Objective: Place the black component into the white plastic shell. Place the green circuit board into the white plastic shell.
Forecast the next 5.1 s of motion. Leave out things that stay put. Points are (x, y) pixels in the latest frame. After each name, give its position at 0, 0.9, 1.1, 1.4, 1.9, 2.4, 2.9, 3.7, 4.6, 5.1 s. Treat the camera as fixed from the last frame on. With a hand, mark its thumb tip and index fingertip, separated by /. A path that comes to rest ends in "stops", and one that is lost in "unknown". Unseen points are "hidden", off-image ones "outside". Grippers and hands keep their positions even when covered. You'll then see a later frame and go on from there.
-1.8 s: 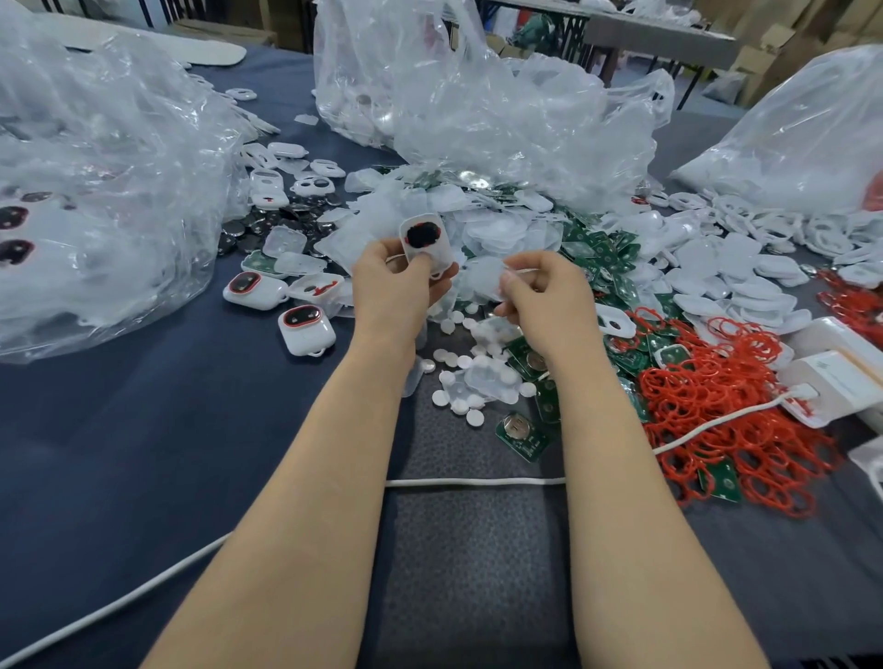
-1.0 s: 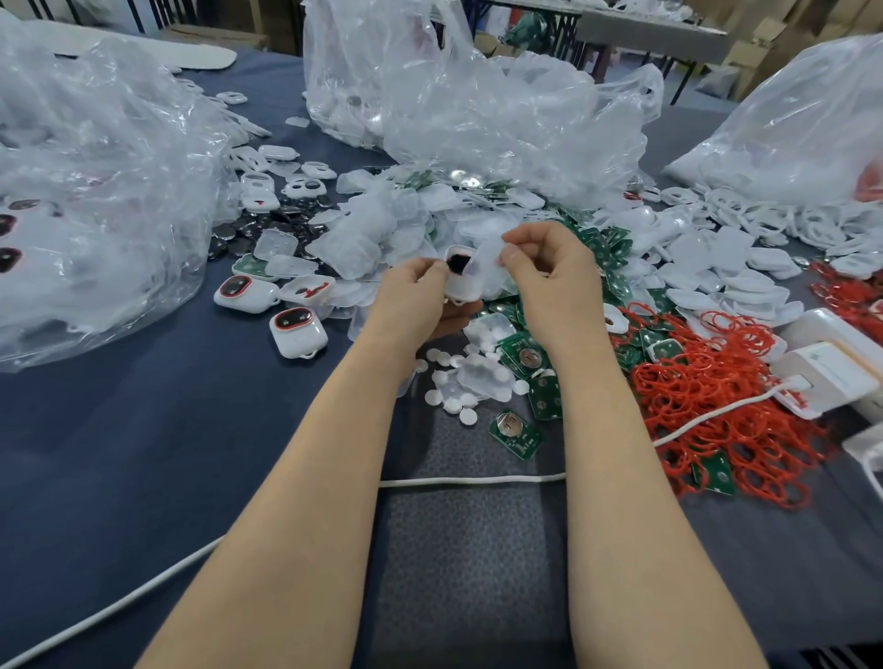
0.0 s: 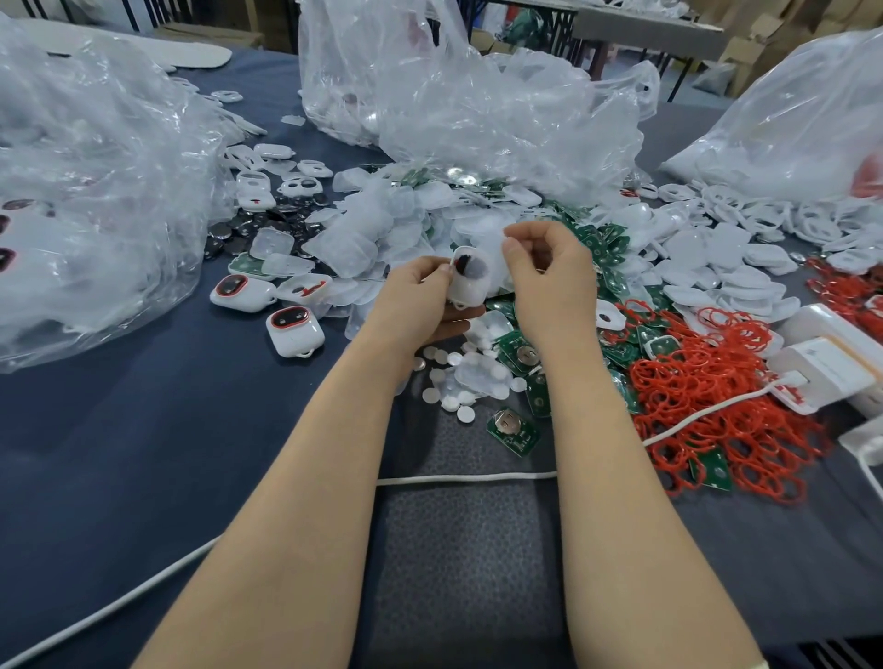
white plastic shell with black window: (469, 276) (471, 277) (469, 276) (472, 277) (449, 278) (438, 279) (446, 279) (458, 289) (441, 275) (441, 277)
translucent plastic insert: (476, 272) (472, 274) (469, 274) (472, 276) (449, 276) (438, 277) (446, 278) hidden (441, 274) (441, 275)
green circuit board: hidden hidden hidden hidden hidden hidden (517, 258) (460, 281) hidden hidden
left hand: (445, 266)/(464, 264) (449, 269)/(470, 270) (451, 270)/(471, 272) (452, 266)/(470, 269) (447, 267)/(456, 260) (435, 267)/(443, 258) (443, 266)/(448, 258) (421, 240)/(463, 268) (439, 269)/(441, 256) (442, 271)/(445, 257)
right hand: (509, 239)/(504, 232) (484, 251)/(478, 253) (479, 251)/(476, 251) (478, 253)/(487, 246) (558, 246)/(545, 234) (515, 292)/(544, 280) (517, 246)/(514, 230) (466, 267)/(461, 257) (493, 346)/(519, 341) (557, 298)/(543, 279)

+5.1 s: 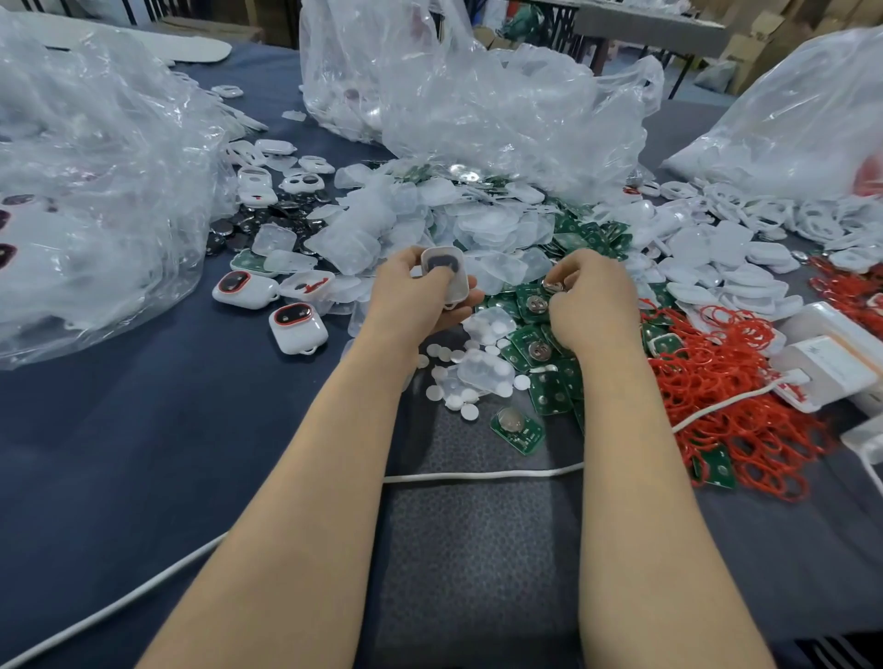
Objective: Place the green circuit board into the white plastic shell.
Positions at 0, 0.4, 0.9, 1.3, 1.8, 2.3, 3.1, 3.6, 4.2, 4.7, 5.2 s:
white plastic shell with black window: (444, 274) (447, 276) (449, 279) (453, 282) (454, 280) (460, 283) (468, 294) (470, 291) (473, 281) stops
green circuit board: hidden hidden (522, 274) (495, 264) (491, 256) (489, 253) (469, 290) (470, 286) (472, 277) stops
left hand: (445, 269)/(448, 255) (445, 269)/(451, 254) (446, 271)/(453, 259) (451, 273)/(460, 264) (424, 244)/(453, 263) (423, 237)/(463, 266) (433, 235)/(478, 273) (443, 240)/(481, 275) (476, 280)/(477, 270) (473, 281)/(476, 270) (471, 283)/(481, 262)
right hand: (560, 296)/(545, 277) (512, 373)/(500, 338) (541, 251)/(530, 286) (505, 267)/(500, 241) (503, 257)/(489, 242) (507, 252)/(509, 236) (478, 269)/(472, 267) (476, 269)/(477, 264) (482, 257)/(484, 260) stops

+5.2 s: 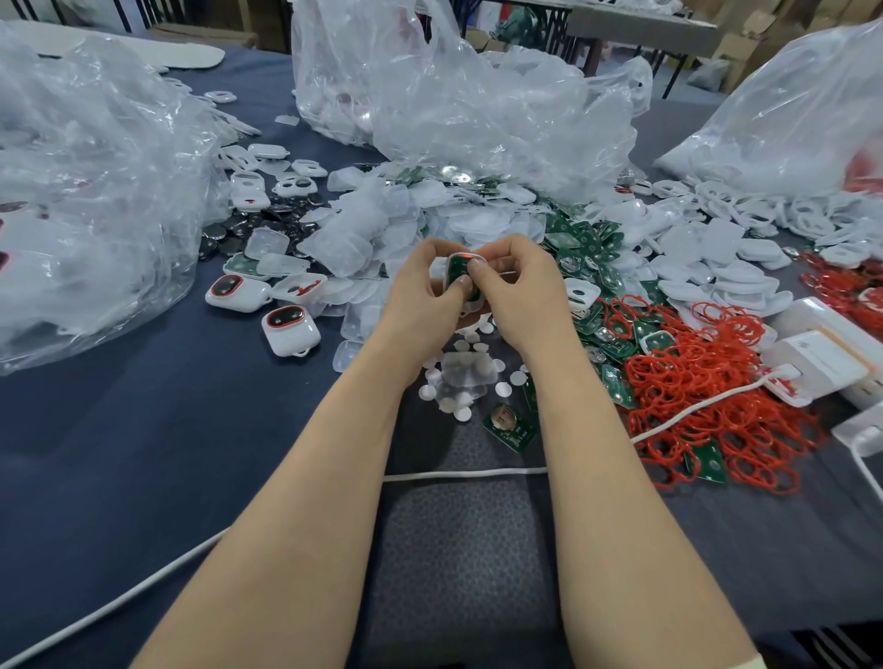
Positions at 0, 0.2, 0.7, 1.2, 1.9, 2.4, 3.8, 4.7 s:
white plastic shell with black window: (465, 280) (466, 280) (466, 280) (444, 266) (493, 240) (606, 250) (438, 263) (453, 268)
green circuit board: (464, 277) (465, 277) (465, 278) (443, 262) (492, 236) (605, 246) hidden hidden
white plastic back cover: hidden hidden hidden hidden hidden (655, 267) (439, 257) (453, 264)
left hand: (464, 282)/(473, 260) (467, 281)/(472, 260) (468, 283)/(473, 262) (446, 267)/(444, 247) (491, 236)/(489, 215) (608, 248)/(608, 231) (422, 248)/(432, 240) (445, 249)/(461, 238)
right hand: (472, 260)/(472, 258) (474, 257)/(473, 259) (473, 260)/(473, 259) (500, 242)/(495, 241) (602, 250)/(590, 242) (659, 283)/(656, 282) (456, 260)/(457, 257) (466, 251)/(472, 254)

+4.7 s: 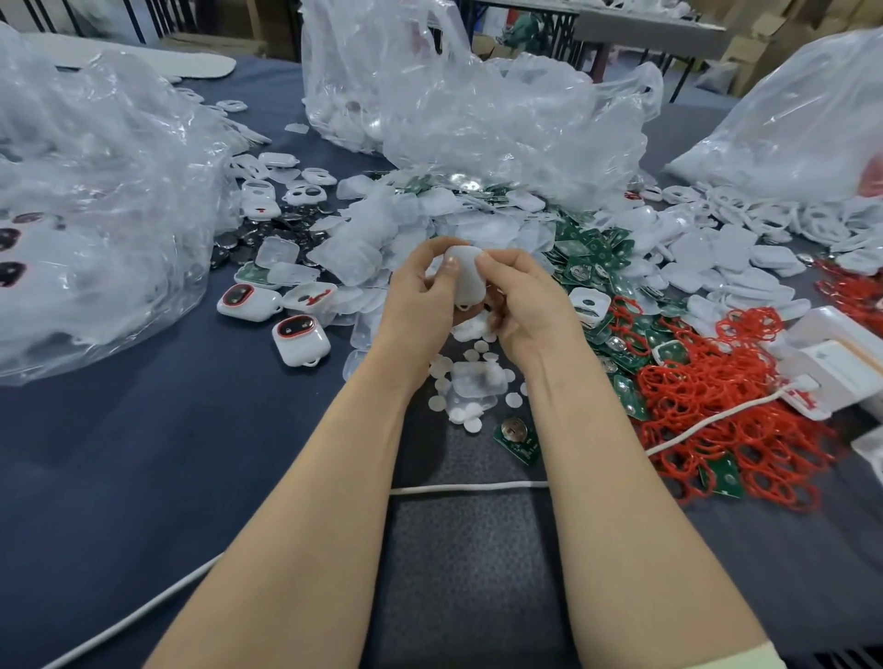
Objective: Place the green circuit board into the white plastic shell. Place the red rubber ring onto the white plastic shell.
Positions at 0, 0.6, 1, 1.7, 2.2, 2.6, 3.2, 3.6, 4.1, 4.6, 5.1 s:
white plastic shell with black window: (462, 279) (446, 265) (467, 265) (475, 251) (475, 251) (450, 256) (458, 267) (471, 271) (471, 271) (473, 275) (174, 122)
white plastic back cover: (462, 274) (446, 261) (469, 262) (475, 248) (475, 248) hidden hidden hidden hidden hidden hidden
left hand: (454, 260)/(471, 248) (439, 253)/(443, 241) (465, 270)/(466, 231) (458, 266)/(454, 271) (443, 256)/(452, 249) (438, 254)/(450, 253) (438, 266)/(456, 268) (452, 264)/(469, 262) (472, 278)/(473, 264) (466, 276)/(469, 272) (150, 124)/(147, 102)
right hand: (476, 261)/(482, 264) (456, 272)/(453, 269) (470, 260)/(464, 260) (465, 258)/(449, 270) (466, 244)/(475, 235) (459, 262)/(461, 237) (456, 275)/(453, 265) (469, 262)/(463, 259) (471, 263)/(462, 264) (472, 264)/(466, 269) (188, 133)/(196, 133)

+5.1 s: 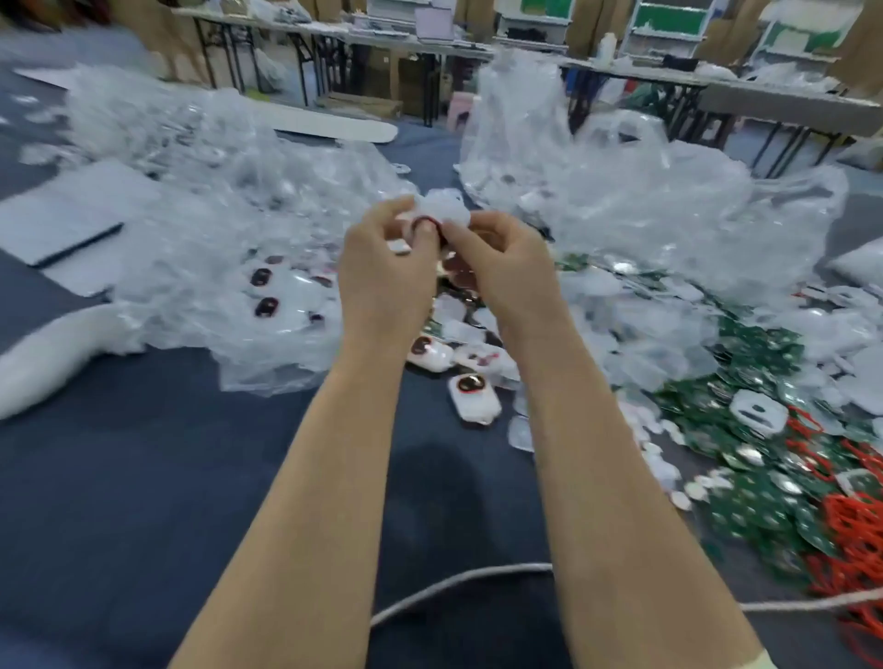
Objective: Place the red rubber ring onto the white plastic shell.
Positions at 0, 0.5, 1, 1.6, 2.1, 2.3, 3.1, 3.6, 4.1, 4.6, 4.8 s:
plain white plastic case: hidden hidden hidden hidden (457, 305) (448, 336) stops
left hand: (424, 219)/(418, 199) (297, 224)/(302, 226) (448, 263)/(469, 253) (385, 271)/(393, 258) (392, 271)/(397, 264) (407, 275)/(419, 274) (367, 210)/(377, 198) (399, 221)/(406, 217) (393, 239)/(396, 235) (376, 243)/(379, 239) (372, 241)/(373, 237)
right hand: (445, 225)/(451, 226) (379, 231)/(365, 211) (471, 331)/(468, 321) (456, 308)/(444, 294) (465, 295)/(467, 289) (478, 309)/(450, 309) (412, 263)/(405, 252) (424, 268)/(453, 248) (438, 278)/(445, 262) (427, 285)/(435, 279) (418, 276)/(438, 267)

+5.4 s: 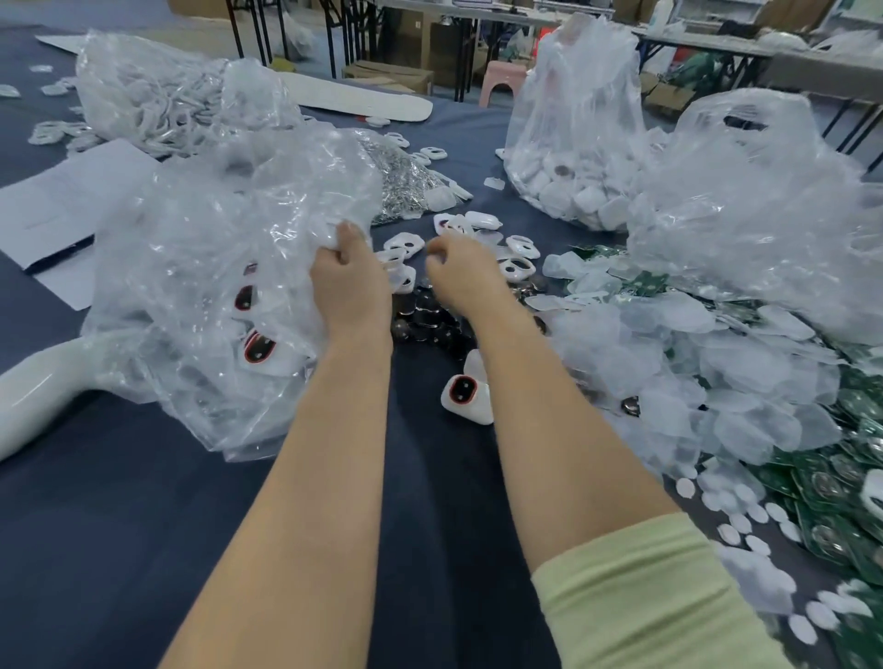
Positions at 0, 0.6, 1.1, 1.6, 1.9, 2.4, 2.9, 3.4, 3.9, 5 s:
clear plastic bag of assembled shells: (235, 283) (439, 391) stops
white plastic shell with open holes: (402, 247) (414, 242) (745, 345) (782, 402) (797, 418) (784, 404) (662, 384) (681, 390) (740, 407) (704, 384)
red rubber ring: hidden hidden hidden hidden outside outside (755, 416) (767, 405) (790, 408) (738, 419)
left hand: (338, 218)/(360, 240) (423, 240)/(445, 245) (810, 368)/(814, 395) (825, 429)/(817, 414) (843, 436)/(841, 430) (830, 427)/(796, 407) (690, 409)/(683, 391) (699, 396)/(705, 387) (751, 429)/(806, 393) (708, 393)/(722, 393)
right hand: (431, 257)/(425, 249) (468, 298)/(442, 296) (864, 419)/(829, 405) outside outside outside (769, 414)/(759, 396) (783, 408)/(783, 410) (788, 409)/(779, 409) (764, 412)/(764, 418)

